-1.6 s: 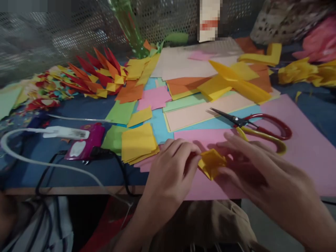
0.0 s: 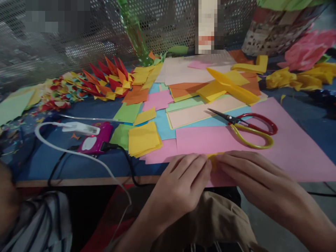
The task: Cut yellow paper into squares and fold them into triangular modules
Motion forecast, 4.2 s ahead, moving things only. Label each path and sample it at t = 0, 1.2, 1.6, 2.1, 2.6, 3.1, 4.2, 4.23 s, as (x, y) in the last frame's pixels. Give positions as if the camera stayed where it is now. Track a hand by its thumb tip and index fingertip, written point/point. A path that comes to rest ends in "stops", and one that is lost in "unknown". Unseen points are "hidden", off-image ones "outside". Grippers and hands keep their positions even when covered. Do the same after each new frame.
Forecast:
small folded yellow paper module: (213, 161) (217, 160) (217, 160) (219, 159) (219, 160) (215, 169) stops
left hand: (204, 174)/(211, 163) (212, 176)/(217, 159) (215, 180)/(216, 161) (213, 178)/(216, 160) (210, 177)/(217, 160) (206, 172)/(213, 167) (206, 160)/(208, 166) (206, 160)/(207, 166)
right hand: (238, 175)/(220, 167) (253, 183)/(220, 174) (253, 171)/(225, 162) (243, 163)/(223, 152) (236, 170)/(222, 159) (240, 175)/(221, 169) (224, 162)/(219, 161) (224, 162)/(219, 161)

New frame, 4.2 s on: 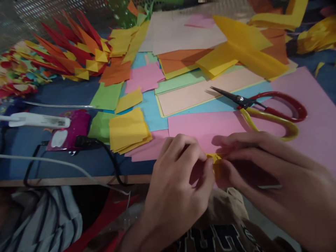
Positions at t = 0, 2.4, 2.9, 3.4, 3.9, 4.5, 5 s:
small folded yellow paper module: (215, 163) outside hidden hidden hidden hidden hidden
yellow paper square: (128, 129) (128, 129) (128, 129) (143, 124) (138, 130) (203, 147) (207, 151)
stack of yellow paper squares: (129, 132) (129, 132) (129, 132) (145, 129) (141, 136) (133, 138) (133, 138)

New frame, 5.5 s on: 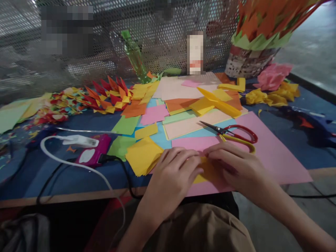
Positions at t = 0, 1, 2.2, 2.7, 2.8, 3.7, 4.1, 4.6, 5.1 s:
yellow paper square: (205, 170) (204, 167) (203, 171) (199, 163) (199, 160) (202, 159) (203, 159) (198, 160) (204, 166)
left hand: (201, 168)/(201, 165) (199, 177)/(202, 170) (197, 169)/(206, 160) (207, 183)/(210, 185) (203, 179)/(206, 178) (198, 163)/(198, 165) (197, 162)/(198, 165) (192, 178)/(194, 169) (195, 182)/(196, 174)
right hand: (220, 158)/(208, 162) (220, 176)/(210, 170) (228, 170)/(217, 163) (218, 169)/(208, 165) (218, 169)/(210, 165) (229, 191)/(207, 183) (223, 189)/(207, 186) (216, 191)/(205, 182) (219, 184)/(211, 178)

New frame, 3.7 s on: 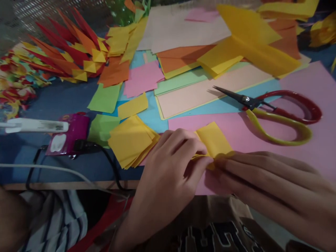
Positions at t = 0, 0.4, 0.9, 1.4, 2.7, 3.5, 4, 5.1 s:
yellow paper square: (211, 144) (212, 143) (205, 145) (212, 155) (213, 149) (219, 153) (221, 150) (223, 146)
left hand: (206, 154)/(207, 158) (204, 152)/(206, 157) (196, 174)/(200, 162) (199, 178)/(202, 169) (205, 183)/(207, 170) (209, 179)/(219, 171) (215, 172)/(221, 172) (223, 151)/(219, 156)
right hand: (249, 195)/(217, 182) (241, 194)/(217, 185) (229, 190)/(213, 179) (236, 188)/(225, 179) (234, 189)/(216, 177) (250, 179)/(230, 176) (246, 176)/(233, 176) (255, 185)/(233, 175)

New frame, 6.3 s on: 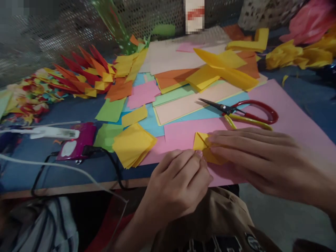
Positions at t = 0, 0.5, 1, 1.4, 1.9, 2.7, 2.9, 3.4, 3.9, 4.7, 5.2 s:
yellow paper square: (208, 148) (205, 158) (201, 155) (201, 152) (199, 152) (202, 151) (202, 150) (203, 150) (199, 151) stops
left hand: (203, 174)/(206, 163) (207, 175)/(207, 169) (198, 165)/(199, 169) (195, 162)/(200, 166) (198, 176)/(199, 166) (199, 161)/(202, 156) (199, 157)/(200, 159) (200, 153)/(199, 158) (197, 181)/(197, 166) (196, 181)/(196, 162) (195, 184)/(198, 166)
right hand: (237, 161)/(214, 154) (227, 157)/(203, 150) (228, 167)/(206, 161) (234, 175)/(215, 174) (227, 182)/(214, 174) (217, 168)/(207, 162) (217, 168)/(209, 163) (221, 173)/(212, 170) (218, 175)/(211, 172) (216, 177)/(204, 164) (216, 176)/(203, 163)

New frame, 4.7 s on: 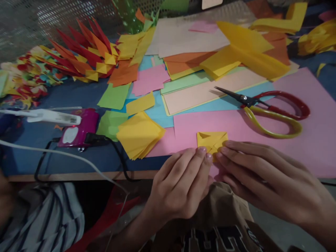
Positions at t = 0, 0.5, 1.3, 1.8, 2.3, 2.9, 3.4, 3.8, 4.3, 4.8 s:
yellow paper square: (212, 144) (212, 143) (214, 143) (219, 155) (222, 160) (229, 155) (228, 153) (227, 152) (225, 151) (224, 153)
left hand: (207, 176)/(208, 157) (206, 179)/(211, 161) (210, 159)/(222, 145) (216, 156)/(232, 146) (215, 153)/(227, 147) (212, 150)/(215, 149) (218, 143)/(215, 147) (220, 141)/(222, 146) (214, 133)/(215, 143) (215, 133)/(215, 141)
right hand: (228, 174)/(217, 159) (229, 172)/(216, 159) (236, 174)/(228, 170) (235, 168)/(234, 170) (243, 171)/(233, 171) (256, 161)/(227, 151) (246, 162)/(232, 155) (243, 162)/(232, 154) (240, 166)/(228, 149) (234, 167)/(223, 147)

